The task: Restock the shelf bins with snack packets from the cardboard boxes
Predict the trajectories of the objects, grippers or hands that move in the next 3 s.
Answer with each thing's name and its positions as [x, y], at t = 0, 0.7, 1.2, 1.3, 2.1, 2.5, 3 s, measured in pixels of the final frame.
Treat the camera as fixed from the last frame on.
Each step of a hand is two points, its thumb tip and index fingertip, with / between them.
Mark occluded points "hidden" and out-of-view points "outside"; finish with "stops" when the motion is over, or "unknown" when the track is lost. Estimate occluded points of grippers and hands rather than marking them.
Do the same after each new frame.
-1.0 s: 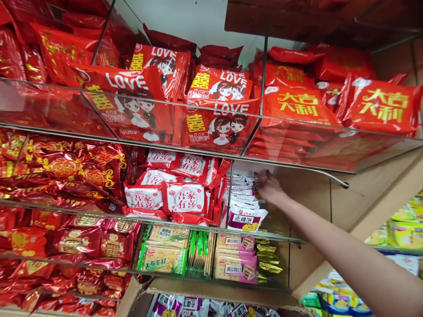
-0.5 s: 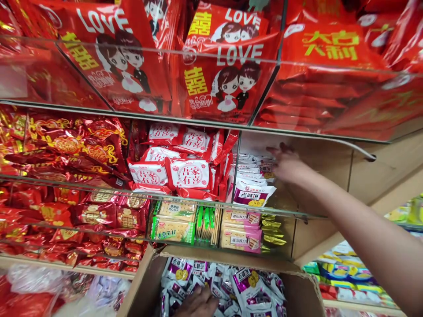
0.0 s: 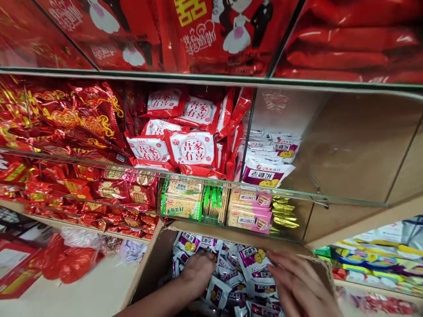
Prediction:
bunch of purple and white snack packets: hidden [249, 271] [251, 271] [248, 264] [246, 262] [246, 258] hidden
right hand: [278, 289]/[266, 274] [253, 267]/[253, 262] [263, 252]/[263, 264] [265, 249]/[263, 261] [270, 242]/[261, 245] [273, 240]/[261, 245] unknown

